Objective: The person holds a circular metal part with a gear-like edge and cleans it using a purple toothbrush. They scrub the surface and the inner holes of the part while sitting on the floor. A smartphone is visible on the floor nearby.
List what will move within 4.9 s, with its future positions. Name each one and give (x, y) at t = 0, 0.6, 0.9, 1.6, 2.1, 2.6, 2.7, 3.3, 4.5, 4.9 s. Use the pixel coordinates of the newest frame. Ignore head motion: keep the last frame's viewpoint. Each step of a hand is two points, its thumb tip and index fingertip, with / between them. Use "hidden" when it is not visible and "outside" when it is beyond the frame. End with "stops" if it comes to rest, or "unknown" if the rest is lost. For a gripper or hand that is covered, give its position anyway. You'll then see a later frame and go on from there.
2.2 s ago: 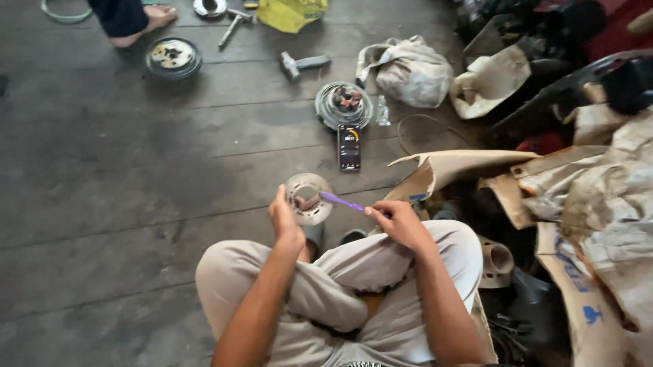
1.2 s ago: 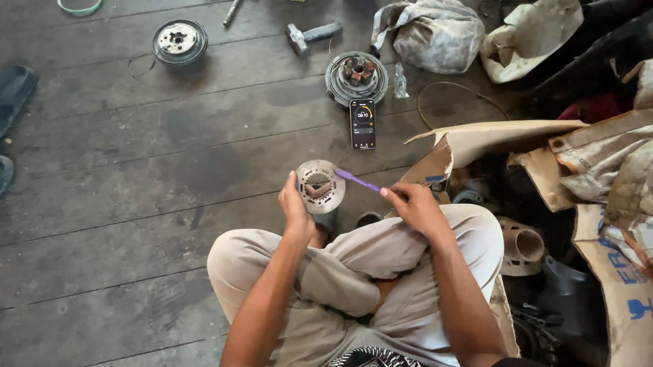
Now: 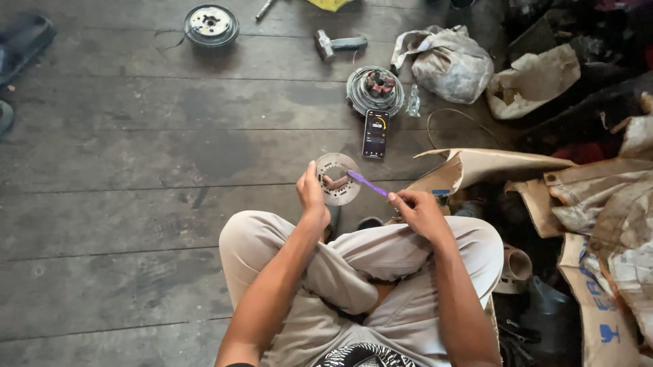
metal ring plate with inner teeth: (337, 178) (340, 178) (341, 182) (345, 177) (367, 169) (385, 226) (388, 240) (414, 278) (376, 263) (328, 263)
purple toothbrush: (377, 189) (380, 188) (373, 196) (385, 190) (415, 186) (441, 235) (443, 242) (498, 270) (415, 204) (375, 196)
left hand: (313, 162)/(322, 168) (315, 161)/(324, 169) (316, 163)/(325, 172) (320, 157)/(328, 167) (332, 155)/(343, 161) (336, 209)/(380, 206) (333, 223)/(382, 212) (361, 244)/(409, 227) (310, 268)/(336, 222) (275, 278)/(273, 223)
right hand: (391, 198)/(391, 207) (395, 198)/(396, 208) (390, 202)/(393, 208) (397, 200)/(398, 211) (436, 200)/(437, 213) (471, 257)/(479, 263) (474, 268)/(478, 270) (521, 300)/(556, 313) (443, 221)/(455, 220) (396, 208)/(420, 206)

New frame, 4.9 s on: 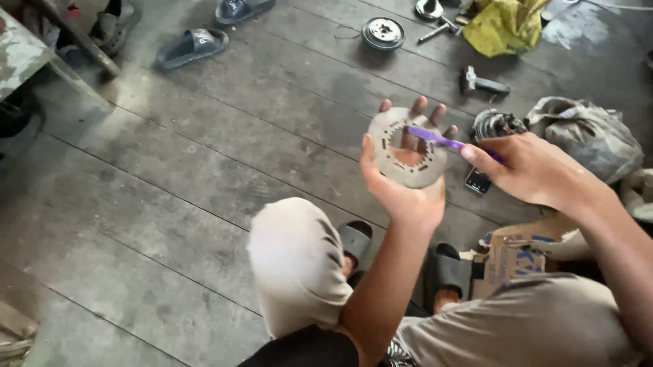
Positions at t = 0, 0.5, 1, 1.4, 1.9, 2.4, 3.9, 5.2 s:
metal ring plate with inner teeth: (407, 148) (398, 154) (386, 154) (380, 163) (388, 155) (434, 118) (428, 131) (416, 123)
purple toothbrush: (454, 145) (461, 153) (447, 160) (423, 168) (425, 162) (462, 150) (466, 163) (467, 153)
left hand: (368, 138)/(385, 102) (359, 140)/(381, 107) (345, 143)/(374, 112) (339, 155)/(366, 123) (349, 147)/(376, 115) (394, 102)/(430, 72) (403, 112)/(427, 99) (389, 106)/(414, 89)
right hand: (469, 153)/(487, 172) (478, 163)/(493, 180) (466, 164)/(484, 184) (441, 172)/(461, 194) (442, 166)/(456, 195) (479, 160)/(481, 187) (480, 170)/(486, 186) (479, 161)/(483, 178)

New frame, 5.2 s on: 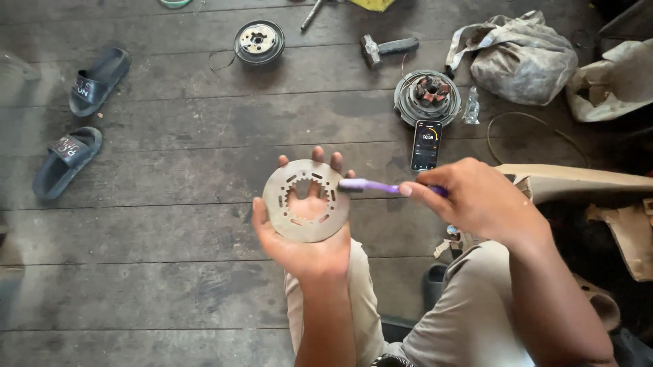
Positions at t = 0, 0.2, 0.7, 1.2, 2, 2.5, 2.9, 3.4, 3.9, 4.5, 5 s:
purple toothbrush: (390, 189) (369, 225) (372, 195) (357, 220) (357, 210) stops
left hand: (261, 199)/(281, 158) (251, 203)/(270, 160) (245, 204)/(264, 161) (261, 197)/(284, 157) (262, 198)/(284, 161) stops
right hand: (406, 198)/(421, 210) (386, 222)/(415, 228) (387, 205)/(402, 212) (376, 223)/(391, 226) (375, 212)/(384, 212) (376, 206)/(389, 207) (376, 208)/(385, 208) stops

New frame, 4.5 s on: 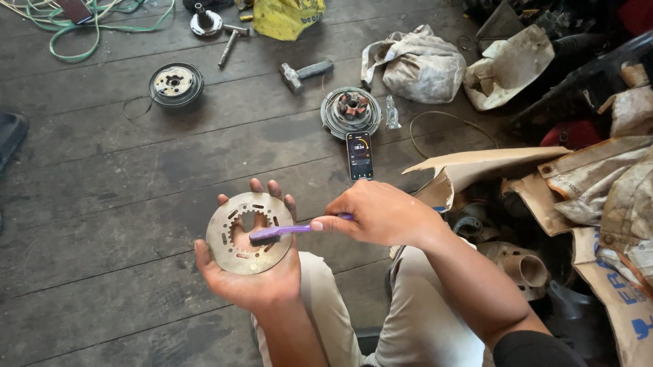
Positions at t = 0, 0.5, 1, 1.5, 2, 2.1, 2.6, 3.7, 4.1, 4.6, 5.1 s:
metal ring plate with inner teeth: (250, 233) (249, 233) (251, 232) (252, 229) (252, 231) (251, 230) (246, 227) (238, 229) (232, 239) (252, 221) (272, 213)
purple toothbrush: (301, 228) (301, 228) (303, 221) (301, 229) (306, 218) (305, 213) (304, 245) (302, 234) (302, 185) (333, 211) (335, 235)
left hand: (202, 242)/(220, 197) (200, 242)/(221, 199) (203, 239)/(221, 195) (205, 235)/(223, 193) (203, 237)/(223, 195) (204, 237)/(223, 195) (195, 237)/(213, 188) (184, 243)/(199, 189) (177, 257)/(195, 197) (201, 225)/(220, 180) (219, 212)/(261, 170)
right hand: (318, 227)/(329, 226) (318, 227)/(328, 225) (320, 220)/(337, 218) (318, 229)/(338, 226) (321, 219)/(342, 218) (320, 217)/(346, 217) (324, 240)/(345, 238) (318, 240)/(336, 237) (320, 194)/(338, 203) (350, 217)/(357, 234) (352, 235)/(368, 249)

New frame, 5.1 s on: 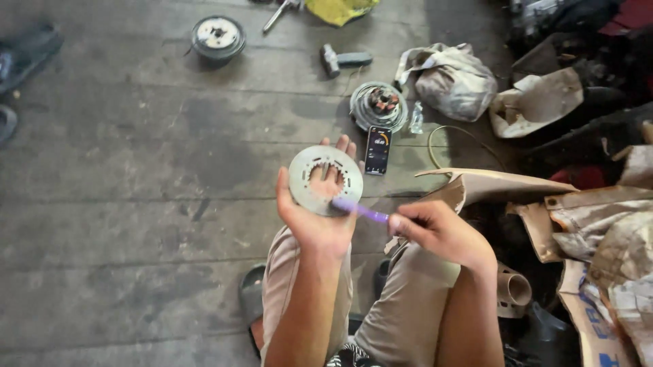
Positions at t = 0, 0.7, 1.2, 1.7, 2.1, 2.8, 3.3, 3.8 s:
metal ring plate with inner teeth: (325, 180) (332, 196) stops
purple toothbrush: (375, 216) (390, 213) (394, 208) (396, 198) (385, 219) (385, 222) (385, 225) (392, 204)
left hand: (280, 167)/(322, 138) (289, 183)/(329, 155) (285, 189)/(322, 159) (283, 189)/(319, 156) stops
right hand: (393, 219)/(405, 235) (409, 218)/(424, 236) (411, 218)/(424, 235) (409, 212)/(429, 233) (403, 222)/(425, 240) (401, 227)/(427, 243) (403, 227)/(420, 241) (408, 216)/(419, 232)

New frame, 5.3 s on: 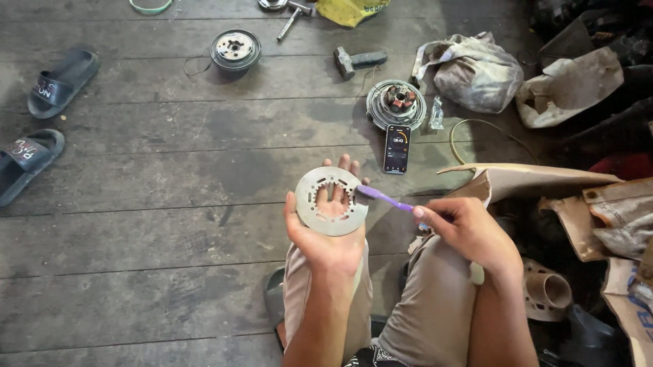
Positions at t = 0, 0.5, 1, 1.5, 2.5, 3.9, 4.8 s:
metal ring plate with inner teeth: (332, 201) (334, 201) (336, 201) (366, 207) (325, 198) (360, 206) (306, 201)
purple toothbrush: (401, 206) (390, 235) (398, 204) (400, 190) (388, 225) (393, 190) (378, 230)
left hand: (287, 193)/(324, 162) (289, 193)/(327, 161) (295, 192)/(332, 160) (330, 187)/(368, 164) (281, 190)/(318, 157) (314, 184)/(364, 157) (259, 204)/(291, 160)
right hand: (415, 220)/(438, 240) (405, 237)/(423, 253) (414, 215)/(419, 230) (416, 202)/(417, 221) (404, 232)/(416, 249) (407, 203)/(408, 222) (394, 233)/(416, 255)

